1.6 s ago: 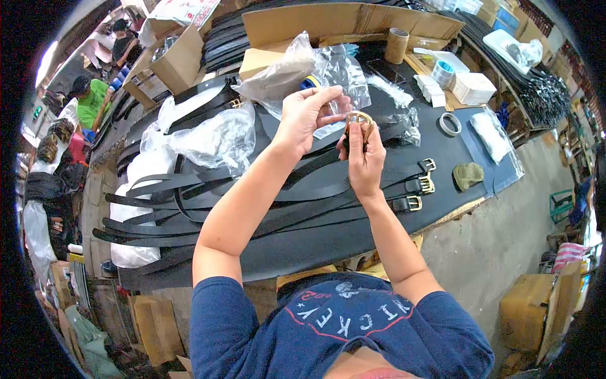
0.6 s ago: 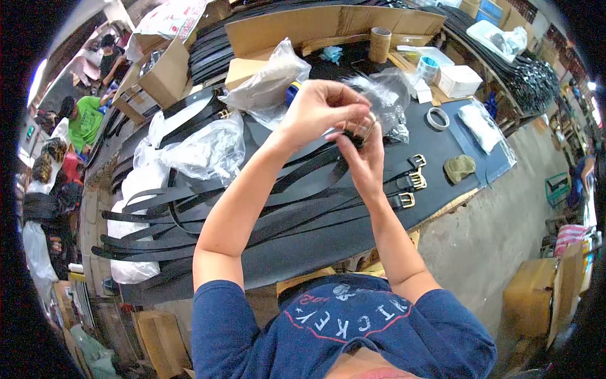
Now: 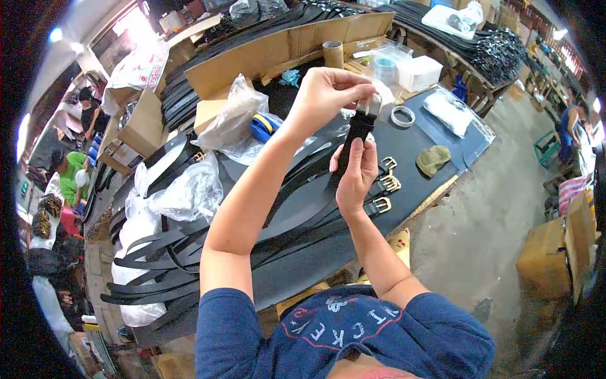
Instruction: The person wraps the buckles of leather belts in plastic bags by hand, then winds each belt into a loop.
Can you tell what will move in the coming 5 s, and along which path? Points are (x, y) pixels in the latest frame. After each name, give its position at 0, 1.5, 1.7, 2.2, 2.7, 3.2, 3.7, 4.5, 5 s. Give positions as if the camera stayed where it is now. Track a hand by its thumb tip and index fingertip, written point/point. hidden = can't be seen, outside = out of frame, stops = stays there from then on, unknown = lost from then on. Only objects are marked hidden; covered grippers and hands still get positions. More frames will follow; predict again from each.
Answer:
black leather belt with gold buckle: (317, 204) (285, 225) (284, 225) (281, 228) (284, 226) (311, 197) (350, 193) (347, 196) (346, 197)
small clear plastic bag: (379, 90) (295, 112) (298, 112) (284, 120) (291, 119) (373, 98) (435, 148) (425, 150) (424, 149)
left hand: (370, 90)/(369, 86) (283, 136)/(287, 134) (287, 149)/(292, 145) (263, 109)/(288, 109) (289, 128)/(301, 124) (367, 108)/(371, 106) (411, 152)/(410, 149) (397, 154)/(398, 150) (397, 160)/(398, 154)
right hand: (361, 141)/(352, 145) (309, 153)/(321, 120) (310, 153)/(319, 123) (306, 159)/(304, 149) (309, 159)/(305, 156) (372, 157)/(373, 145) (414, 164)/(413, 159) (409, 169)/(405, 164) (407, 171)/(404, 166)

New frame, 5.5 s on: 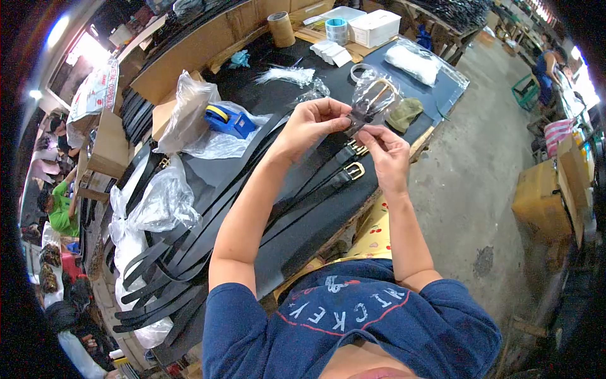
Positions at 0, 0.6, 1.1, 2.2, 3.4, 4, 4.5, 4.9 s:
black leather belt with gold buckle: (301, 177) (295, 204) (280, 210) (196, 252) (203, 253) (203, 252) (216, 250) (215, 246)
small clear plastic bag: (375, 98) (373, 112) (349, 80) (263, 104) (275, 104) (271, 103) (269, 88) (260, 64)
piece of clear tape: hidden hidden hidden hidden hidden hidden (233, 123) (309, 102)
left hand: (348, 123)/(350, 112) (349, 138)/(351, 120) (326, 122)/(326, 114) (263, 153)/(261, 142) (276, 155)/(274, 143) (273, 154)/(270, 141) (274, 145)/(268, 133) (268, 108)/(268, 102)
right hand: (362, 133)/(360, 131) (354, 144)/(356, 135) (332, 114)/(336, 111) (232, 116)/(240, 118) (239, 113)/(240, 115) (245, 120)/(248, 122) (234, 120)/(239, 123) (307, 111)/(323, 109)

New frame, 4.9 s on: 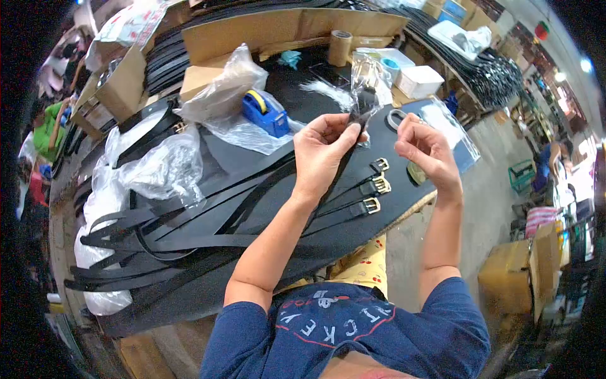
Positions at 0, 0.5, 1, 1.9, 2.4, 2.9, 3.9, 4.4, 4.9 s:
black leather belt with gold buckle: (244, 241) (297, 245) (290, 248) (324, 259) (343, 258) (341, 257) (359, 236) (354, 235) (368, 203)
small clear plastic bag: (366, 85) (399, 102) (400, 108) (398, 108) (396, 103) (406, 114) (409, 135) (422, 143) (452, 155)
piece of clear tape: (398, 140) (389, 144) (388, 142) (404, 153) (394, 140) (394, 145) (401, 164) hidden hidden
left hand: (357, 127)/(355, 121) (384, 144)/(379, 137) (385, 148)/(382, 142) (381, 147)/(379, 138) (382, 142)/(379, 134) (385, 154)/(383, 142) (401, 168)/(388, 143) (399, 187)/(408, 158) (403, 171)/(400, 169)
right hand: (395, 147)/(405, 151) (393, 146)/(406, 148) (392, 146)/(401, 149) (408, 159)/(411, 160) (404, 144)/(400, 144) (396, 146)/(390, 149) (413, 165)/(415, 147) (408, 167)/(427, 148) (439, 167)/(434, 154)

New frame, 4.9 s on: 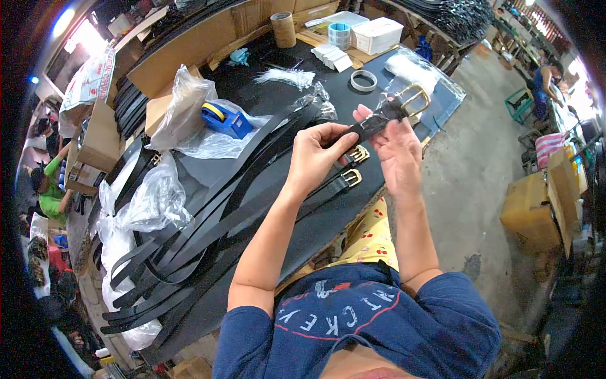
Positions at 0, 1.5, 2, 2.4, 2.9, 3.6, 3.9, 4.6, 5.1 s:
black leather belt with gold buckle: (256, 201) (150, 198) (168, 237) (182, 219) stops
small clear plastic bag: (405, 102) (342, 79) (320, 92) (320, 100) stops
black leather belt with gold buckle: (260, 226) (260, 226) (260, 226) (260, 226) (280, 212) (251, 228) (255, 238) (269, 237) (271, 236)
small clear plastic bag: hidden hidden hidden hidden hidden (228, 173) (240, 168) (241, 156) (244, 157)
left hand: (355, 137)/(354, 135) (68, 258)/(69, 259) (157, 256)/(153, 262) (186, 217)/(177, 227) (163, 205)/(163, 203) (231, 184)/(237, 183) (233, 171)/(239, 177) (227, 158)/(239, 157) (230, 158)/(241, 158)
right hand: (390, 121)/(383, 107) (313, 80)/(310, 79) (300, 100)/(315, 92) (308, 106)/(324, 89) (351, 133)/(368, 139) (357, 106)/(335, 104) (348, 99)/(321, 96) (266, 174)/(263, 170) (271, 171)/(268, 167)

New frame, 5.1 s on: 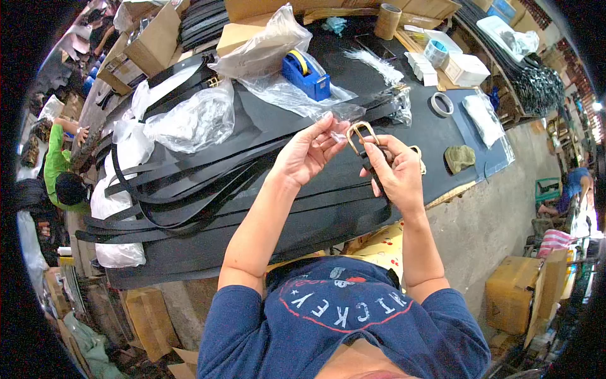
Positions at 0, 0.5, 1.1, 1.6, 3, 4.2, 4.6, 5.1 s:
black leather belt with gold buckle: (327, 208) (336, 208) (343, 224) (342, 229) (405, 213) (400, 220) (397, 220) (398, 215)
small clear plastic bag: (339, 121) (353, 109) (373, 99) (382, 121) (482, 128) (475, 128) (484, 128) (500, 161)
left hand: (326, 115)/(334, 120) (355, 131)/(360, 134) (371, 130)/(374, 110) (386, 154)/(387, 141) (469, 144)/(463, 143) (459, 156)/(464, 148) (461, 150)/(462, 130) (468, 165)/(470, 148)
right hand: (369, 148)/(364, 143) (375, 145)/(388, 132) (393, 157)/(397, 155) (393, 156)/(398, 134) (478, 145)/(474, 142) (472, 159)/(469, 161) (474, 159)/(469, 154) (478, 169)/(477, 150)

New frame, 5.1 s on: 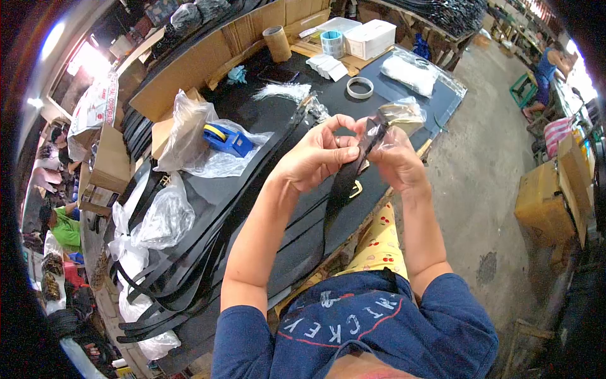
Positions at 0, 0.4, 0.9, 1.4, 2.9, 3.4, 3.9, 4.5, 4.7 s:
black leather belt with gold buckle: (324, 232) (296, 232) (221, 247) (179, 255) (189, 262) (189, 259) (196, 258) stops
small clear plastic bag: (396, 121) (367, 102) (239, 67) (159, 99) (164, 110) (160, 111) (175, 101) (174, 109) (172, 110)
left hand: (356, 152)/(357, 130) (336, 120)/(340, 111) (226, 100)/(230, 94) (155, 134)/(165, 129) (164, 147)/(173, 142) (161, 150)/(167, 145) (175, 144)/(179, 136) (174, 150)/(180, 144) (173, 151)/(178, 144)
right hand: (368, 149)/(361, 128) (346, 114)/(349, 102) (255, 107)/(253, 88) (230, 134)/(239, 134) (241, 133)/(243, 135) (243, 138)/(244, 140) (241, 143)/(245, 143) (239, 146)/(245, 146) (237, 147)/(242, 145)

